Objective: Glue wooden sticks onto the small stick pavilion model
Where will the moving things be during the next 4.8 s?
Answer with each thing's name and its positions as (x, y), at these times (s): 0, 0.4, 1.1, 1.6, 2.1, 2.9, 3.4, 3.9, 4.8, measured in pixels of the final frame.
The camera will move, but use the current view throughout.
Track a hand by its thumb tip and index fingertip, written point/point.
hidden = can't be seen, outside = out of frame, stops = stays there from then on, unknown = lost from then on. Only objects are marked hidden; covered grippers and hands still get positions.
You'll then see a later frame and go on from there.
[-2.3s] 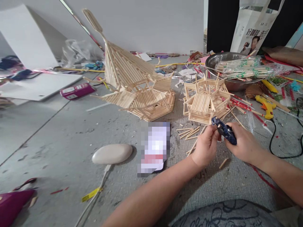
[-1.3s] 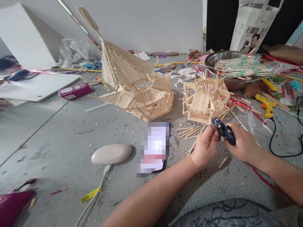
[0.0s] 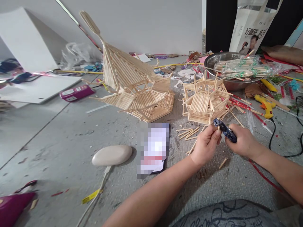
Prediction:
blue ratchet cutter: (226, 131) (232, 123) (224, 131) (224, 131) (224, 132) (224, 132) (227, 128) (228, 132) (227, 139)
short wooden stick: (218, 128) (217, 124) hidden hidden hidden hidden (218, 126) (210, 116) (209, 109)
left hand: (221, 131)/(219, 138) (219, 128)/(218, 135) (218, 131)/(219, 136) (218, 131)/(217, 138) (218, 131)/(219, 137) (220, 133)/(218, 140) (220, 130)/(219, 137) (212, 122)/(213, 122) (209, 110)/(209, 120)
right hand: (226, 138)/(229, 137) (228, 134)/(229, 131) (227, 139)/(225, 130) (226, 140)/(225, 131) (226, 140)/(224, 132) (226, 141)/(226, 136) (226, 136)/(228, 136) (228, 137)/(228, 130) (228, 126)/(227, 123)

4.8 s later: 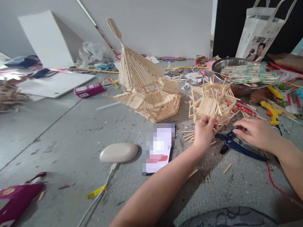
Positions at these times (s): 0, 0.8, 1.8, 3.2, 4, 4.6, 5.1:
short wooden stick: (216, 113) (217, 112) (217, 112) (217, 112) (217, 111) (219, 111) (222, 118)
left hand: (217, 113)/(216, 123) (217, 111)/(216, 122) (218, 114)/(215, 123) (217, 116)/(216, 121) (217, 116)/(213, 121) (217, 117)/(215, 121) (227, 129)/(224, 134)
right hand: (234, 130)/(233, 128) (222, 116)/(216, 110) (220, 117)/(216, 108) (221, 116)/(217, 109) (221, 118)/(216, 108) (231, 127)/(226, 121) (224, 131)/(220, 129)

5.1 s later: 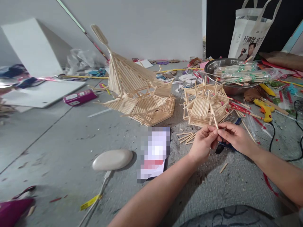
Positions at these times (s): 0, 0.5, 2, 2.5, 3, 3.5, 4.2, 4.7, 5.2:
blue ratchet cutter: (227, 144) (227, 144) (228, 141) (243, 126) (245, 118) (244, 119) (226, 129) stops
short wooden stick: (214, 119) (218, 129) (214, 124) (220, 123) (217, 124) (215, 126) hidden hidden hidden
left hand: (220, 129)/(217, 134) (219, 134)/(216, 126) (212, 127)/(212, 132) (218, 132)/(218, 136) (227, 141)/(226, 147) (215, 129)/(216, 133) (215, 131)/(217, 135) (214, 132)/(214, 140) (214, 130)/(212, 139)
right hand: (218, 132)/(214, 129) (226, 130)/(224, 131) (236, 146)/(235, 145) (257, 136)/(251, 137) (247, 132)/(231, 129) (237, 132)/(233, 118) (231, 137)/(227, 123) (231, 138)/(228, 129) (229, 137)/(228, 131)

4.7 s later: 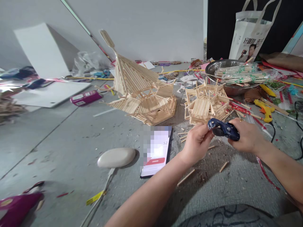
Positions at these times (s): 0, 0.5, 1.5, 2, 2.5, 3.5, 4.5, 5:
blue ratchet cutter: (225, 129) (224, 128) (227, 137) (228, 141) stops
short wooden stick: hidden hidden (199, 118) (207, 124) (215, 125) (210, 114) stops
left hand: (214, 130)/(214, 138) (214, 129)/(212, 138) (204, 118)/(200, 122) (209, 120)/(207, 123) (214, 123)/(214, 128) (209, 115)/(210, 125) stops
right hand: (231, 138)/(228, 129) (229, 136)/(228, 131) (233, 142)/(229, 134) (222, 135)/(219, 124) (220, 122)/(219, 125) (215, 117)/(211, 113) (213, 118)/(209, 112) (213, 118)/(209, 111)

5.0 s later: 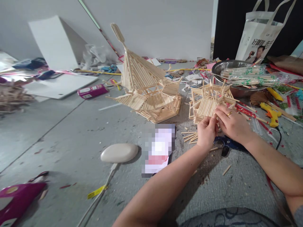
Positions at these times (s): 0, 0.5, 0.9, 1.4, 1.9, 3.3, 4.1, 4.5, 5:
left hand: (217, 114)/(216, 126) (217, 118)/(217, 124) (218, 117)/(217, 126) (218, 116)/(216, 125) (218, 118)/(216, 124) (218, 116)/(215, 124) (219, 120)/(216, 123) (218, 116)/(215, 123) (218, 115)/(216, 122)

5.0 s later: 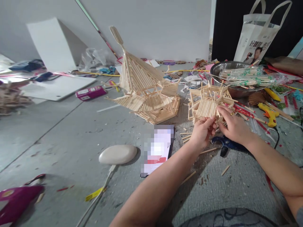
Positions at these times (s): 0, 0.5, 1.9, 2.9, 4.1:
blue ratchet cutter: (231, 144) (231, 144) (231, 144) (240, 139) (243, 139)
short wooden stick: (217, 111) (226, 131) (220, 150) (202, 140) (210, 144)
left hand: (216, 116)/(214, 123) (231, 135)/(226, 141) (216, 152)/(217, 153) (201, 144)/(205, 138) (211, 147)/(211, 152)
right hand: (220, 122)/(215, 107) (222, 125)/(219, 125) (224, 151)/(224, 152) (247, 152)/(249, 147) (238, 160)/(222, 149)

